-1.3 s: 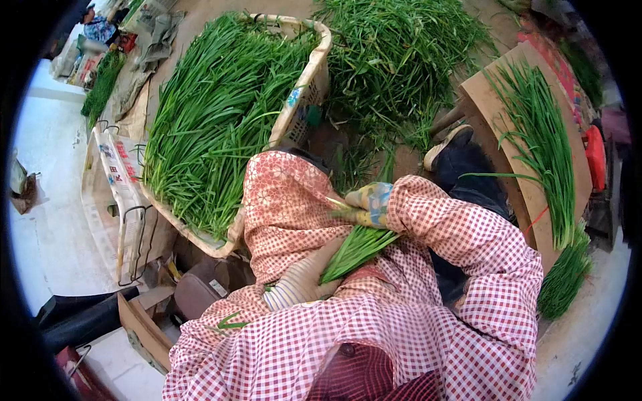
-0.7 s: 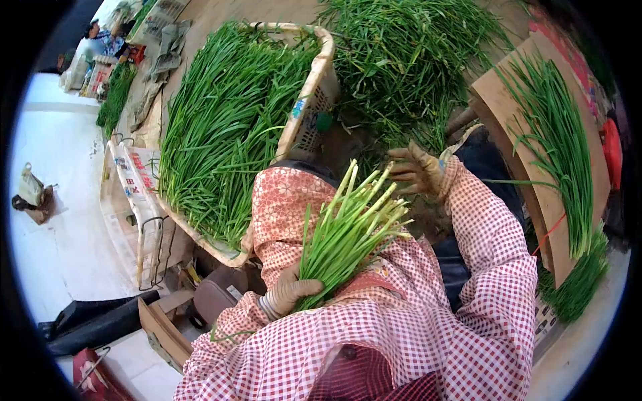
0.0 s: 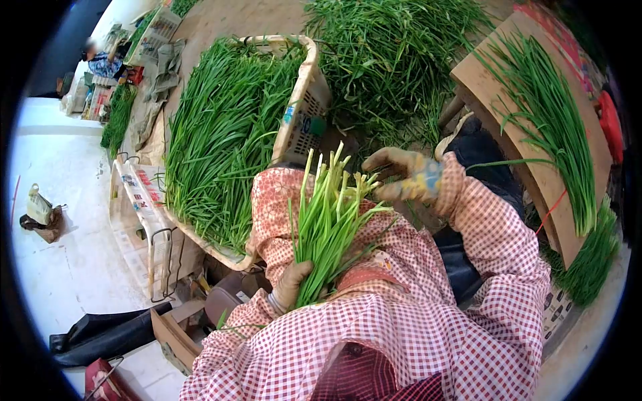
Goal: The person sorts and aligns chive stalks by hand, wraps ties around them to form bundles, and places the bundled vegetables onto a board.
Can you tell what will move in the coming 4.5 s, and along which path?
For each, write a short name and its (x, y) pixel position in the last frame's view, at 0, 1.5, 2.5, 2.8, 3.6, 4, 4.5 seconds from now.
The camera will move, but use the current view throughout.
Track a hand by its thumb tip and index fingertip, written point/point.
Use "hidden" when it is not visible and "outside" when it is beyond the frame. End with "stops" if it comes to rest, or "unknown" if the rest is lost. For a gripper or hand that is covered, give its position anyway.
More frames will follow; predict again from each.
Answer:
left hand: (308, 260)/(329, 264) (321, 255)/(326, 236) (333, 271)/(325, 236) (331, 271)/(325, 237) (320, 273)/(328, 244) (316, 267)/(326, 244) (321, 264)/(323, 242)
right hand: (378, 194)/(366, 169) (349, 198)/(350, 186) (365, 178)/(358, 170) (354, 186)/(349, 183) (398, 127)/(394, 124) (381, 192)/(368, 179) (373, 170)/(369, 166)

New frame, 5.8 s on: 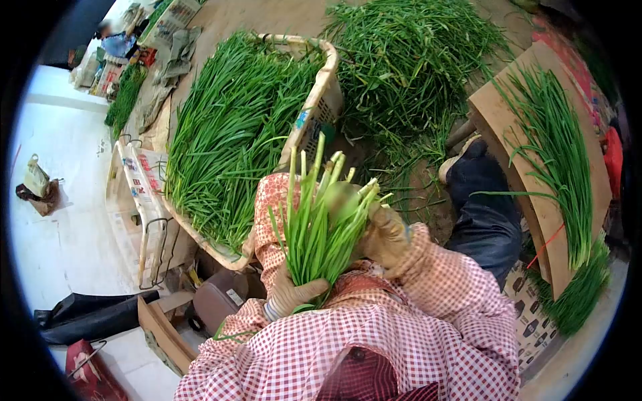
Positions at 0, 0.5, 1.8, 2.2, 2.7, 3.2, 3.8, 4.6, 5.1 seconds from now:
small bunch of chives: (321, 239) (323, 251) (333, 249) (338, 253) (346, 257) (349, 253) (354, 251) (386, 250) (422, 180)
left hand: (325, 283)/(314, 249) (326, 274)/(316, 221) (350, 206)/(350, 194) (340, 202)/(343, 190) (356, 197)/(358, 185) (363, 201)/(363, 188) (362, 213)/(355, 202) (342, 189)/(339, 180) (375, 336)/(397, 311)
right hand: (363, 206)/(344, 187) (360, 199)/(345, 182) (363, 183)/(363, 173) (391, 178)/(385, 172) (370, 187)/(367, 183) (389, 186)/(376, 173) (400, 175)/(390, 169) (513, 180)/(501, 176) (496, 82)/(489, 66)

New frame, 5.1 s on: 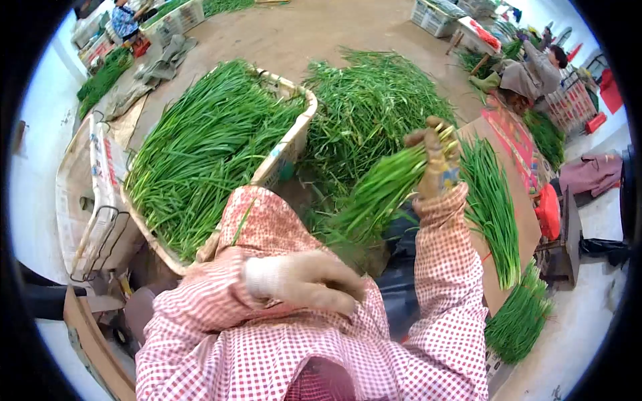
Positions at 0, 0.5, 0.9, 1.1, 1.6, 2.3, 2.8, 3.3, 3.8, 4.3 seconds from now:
small bunch of chives: (376, 195) (349, 226) (295, 140) (292, 123) (316, 166) (258, 164) (302, 171) (244, 133) (263, 142) (327, 139)
left hand: (349, 301)/(362, 285) (335, 203)/(377, 218) (310, 126)/(321, 117) (310, 137)/(319, 115) (339, 175)/(340, 165) (278, 176)/(291, 155) (329, 186)/(332, 184) (257, 131)/(265, 124) (272, 153)/(278, 126) (349, 165)/(342, 153)
right hand: (432, 135)/(430, 127) (315, 310)/(301, 301) (308, 304)/(305, 294) (353, 247)/(350, 241) (348, 253)/(347, 242) (365, 257)/(366, 247) (333, 256)/(339, 243) (367, 246)/(371, 244) (334, 191)/(327, 174) (340, 207)/(343, 196)

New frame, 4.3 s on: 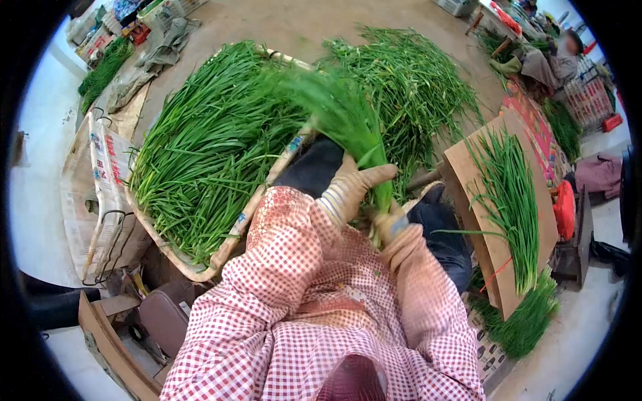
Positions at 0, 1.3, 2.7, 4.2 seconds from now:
small bunch of chives: (356, 135) (336, 149) (265, 152) (370, 151)
left hand: (384, 171)/(374, 153) (359, 163)/(363, 124) (283, 156)/(280, 112) (401, 183)/(375, 158)
right hand: (369, 211)/(372, 197) (419, 257)/(411, 255) (397, 209)/(399, 192) (363, 232)/(377, 205)

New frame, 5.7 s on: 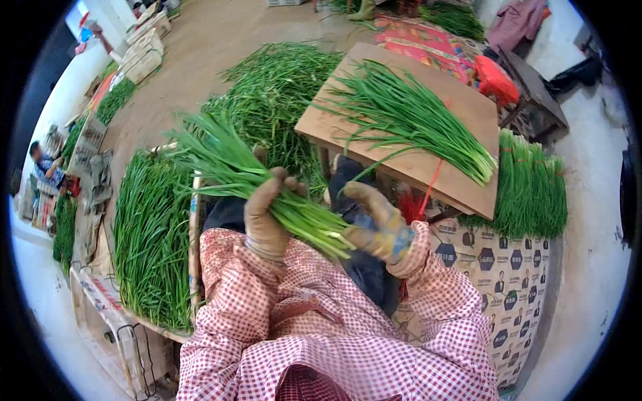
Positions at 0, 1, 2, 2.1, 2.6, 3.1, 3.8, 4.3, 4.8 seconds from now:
small bunch of chives: (256, 182) (426, 127) (399, 117) (397, 116) (400, 116) hidden hidden hidden hidden
cream plastic basket of chives: (160, 239) (160, 239) (160, 239) (160, 239) (160, 239) (160, 239) (160, 239) (157, 261) (165, 255)
loose stack of sorted chives: (413, 115) (413, 115) (404, 108) (402, 106) (408, 99) (368, 97) stops
left hand: (270, 183)/(265, 154) (441, 132)/(454, 99) (445, 165)/(455, 130) (446, 162)/(455, 130) (425, 184)/(436, 154) (417, 195)/(420, 185) (209, 312)/(200, 305) (182, 329)/(185, 338) (195, 336)/(197, 341)
right hand: (348, 227)/(351, 185) (476, 162)/(473, 148) (452, 174)/(460, 130) (452, 172)/(459, 130) (448, 156)/(454, 129) (423, 135)/(425, 110) (414, 76)/(415, 51) (202, 301)/(189, 297) (216, 283)/(212, 280)

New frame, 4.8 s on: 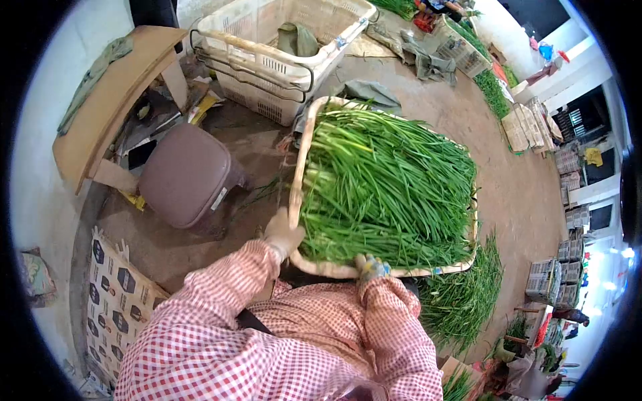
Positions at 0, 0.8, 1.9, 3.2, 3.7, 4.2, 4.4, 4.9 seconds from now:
cream plastic basket of chives: (386, 190) (387, 203) stops
thick bunch of chives: (386, 135) (386, 135) (404, 138) (415, 145) (423, 142) (423, 139) (424, 140) (438, 184)
left hand: (302, 228)/(286, 212) (362, 132)/(357, 109) (363, 141)/(355, 119) (354, 143)/(363, 115) (369, 128)/(375, 114) (380, 129)/(383, 124) (379, 136)/(384, 130) (402, 227)/(407, 194)
right hand: (357, 270)/(357, 260) (367, 289)/(367, 276) (360, 280)/(364, 263) (346, 286)/(352, 266) (363, 278)/(364, 266) (376, 233)/(375, 222) (389, 152)/(382, 157) (417, 202)/(401, 192)

